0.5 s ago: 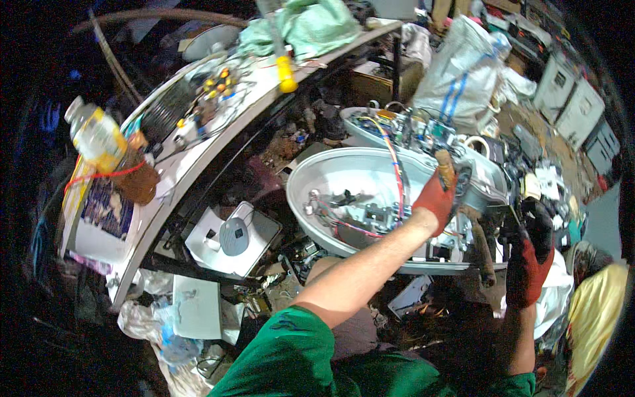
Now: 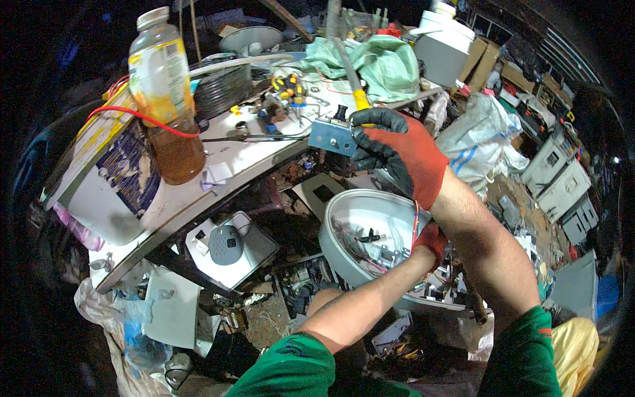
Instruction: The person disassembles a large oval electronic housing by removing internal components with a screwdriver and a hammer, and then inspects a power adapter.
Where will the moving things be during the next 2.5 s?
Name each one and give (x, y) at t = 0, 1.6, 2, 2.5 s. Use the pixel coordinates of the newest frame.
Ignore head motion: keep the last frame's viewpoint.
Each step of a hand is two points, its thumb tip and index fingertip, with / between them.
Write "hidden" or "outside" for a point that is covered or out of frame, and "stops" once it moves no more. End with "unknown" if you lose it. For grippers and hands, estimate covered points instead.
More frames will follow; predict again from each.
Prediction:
cutters with tan wrapped handles: hidden (466, 224) (479, 247) (478, 258)
small black component: (371, 236) (371, 236) (371, 236) (358, 228)
left hand: (440, 235)/(446, 220) (389, 216)/(394, 194) (351, 230)/(357, 215) (341, 228)/(346, 215)
right hand: (365, 134)/(354, 124) (464, 266)/(464, 250) (479, 275)/(481, 258) (480, 282)/(483, 268)

